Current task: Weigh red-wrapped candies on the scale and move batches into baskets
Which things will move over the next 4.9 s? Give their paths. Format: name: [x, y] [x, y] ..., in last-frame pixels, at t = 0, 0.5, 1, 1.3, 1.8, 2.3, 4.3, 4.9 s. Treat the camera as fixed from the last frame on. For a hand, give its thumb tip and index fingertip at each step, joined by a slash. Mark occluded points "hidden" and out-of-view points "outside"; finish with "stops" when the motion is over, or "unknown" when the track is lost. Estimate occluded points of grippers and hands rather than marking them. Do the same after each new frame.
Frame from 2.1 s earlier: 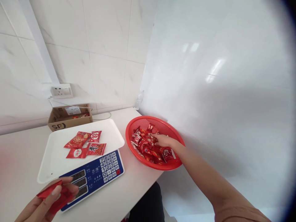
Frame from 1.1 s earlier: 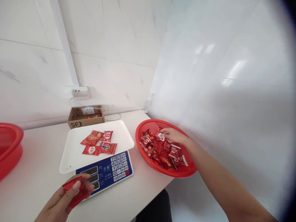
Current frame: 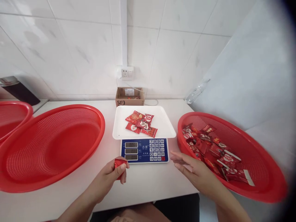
red candy with white round logo: [121, 166] [147, 179] [188, 158] [201, 155] [201, 157] [201, 159] [215, 154] hidden
bunch of red candy packets: [142, 121] [142, 121] [142, 121] [145, 122] [143, 109] [87, 132] hidden [91, 127]
left hand: [125, 162]/[127, 169] [155, 186]/[153, 176] [157, 153]/[154, 133] [153, 135]/[152, 116] [146, 113]/[143, 106] [101, 126]/[98, 115] unknown
right hand: [174, 162]/[168, 152] [152, 180]/[147, 170] [198, 159]/[194, 159] [214, 156]/[210, 157] [214, 158]/[210, 159] [214, 160]/[211, 160] [217, 144]/[213, 148] [185, 134]/[185, 131]

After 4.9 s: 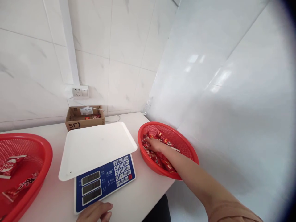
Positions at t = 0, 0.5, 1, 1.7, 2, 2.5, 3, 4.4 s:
puffy red-and-white candy: hidden [138, 127] [102, 140] stops
red, yellow and white packet: hidden hidden hidden hidden [161, 135] [113, 182] [101, 158] [94, 151]
small shiny red candy: hidden hidden hidden hidden hidden [120, 196] [141, 179] [120, 220]
right hand: [145, 145]/[145, 142] [137, 129]/[135, 125] [105, 137]/[104, 131] [160, 155]/[155, 143] [161, 136]/[158, 133] [122, 192]/[105, 199] [142, 169]/[139, 166] [121, 211]/[114, 208]

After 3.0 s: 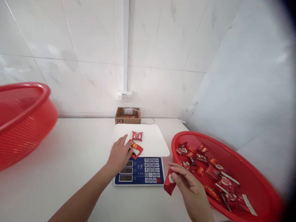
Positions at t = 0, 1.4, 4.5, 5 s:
red, yellow and white packet: [136, 149] [131, 142] stops
small shiny red candy: [170, 181] [146, 206] hidden hidden
left hand: [132, 148]/[134, 144] [150, 207]/[149, 205] unknown
right hand: [173, 173]/[170, 169] [147, 199]/[142, 194] [191, 167]/[186, 158] [191, 176]/[182, 159]

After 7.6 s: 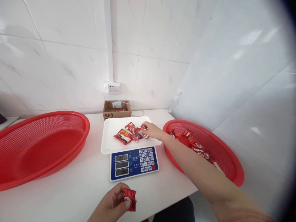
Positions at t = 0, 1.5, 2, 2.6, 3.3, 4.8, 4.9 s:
small shiny red candy: [129, 199] [134, 126] hidden hidden hidden hidden hidden
dark red candy with white emblem: [144, 130] [147, 135] [148, 135] [144, 133] [141, 131] stops
large dark red snack packet: hidden hidden [200, 160] [208, 158] [217, 162] [207, 161] [206, 162]
left hand: [131, 199]/[131, 196] [136, 124]/[135, 124] [149, 136]/[149, 131] [157, 132]/[157, 129] [176, 145]/[174, 142] [143, 221]/outside [143, 221]/outside

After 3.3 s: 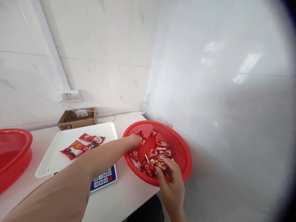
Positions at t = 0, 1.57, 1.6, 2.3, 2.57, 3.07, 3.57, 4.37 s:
red, yellow and white packet: [74, 150] [74, 150] [74, 150] [74, 150] [74, 150] [74, 150] [84, 146] [7, 170]
large dark red snack packet: [159, 162] [154, 162] [153, 163] hidden hidden hidden hidden hidden
red plastic basket: [12, 157] [12, 157] [12, 157] [12, 157] outside outside stops
left hand: [140, 149]/[140, 146] outside outside [20, 196]/[30, 182] outside [64, 168]/[70, 147] [94, 141]/[91, 139] [36, 141]/[31, 144]
right hand: [159, 168]/[161, 159] [147, 163]/[155, 153] [147, 163]/[155, 153] [123, 172]/[127, 159] [126, 170]/[128, 159] [126, 170]/[128, 159] [125, 170]/[127, 159] [124, 171]/[127, 160]

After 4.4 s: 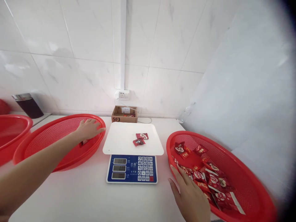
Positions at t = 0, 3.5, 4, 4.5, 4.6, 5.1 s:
red, yellow and white packet: [86, 139] hidden [80, 136] stops
handful of red candies: hidden hidden hidden [181, 137] [164, 132] [137, 130]
right hand: [171, 178]/[172, 168] [184, 169]/[181, 154] unknown

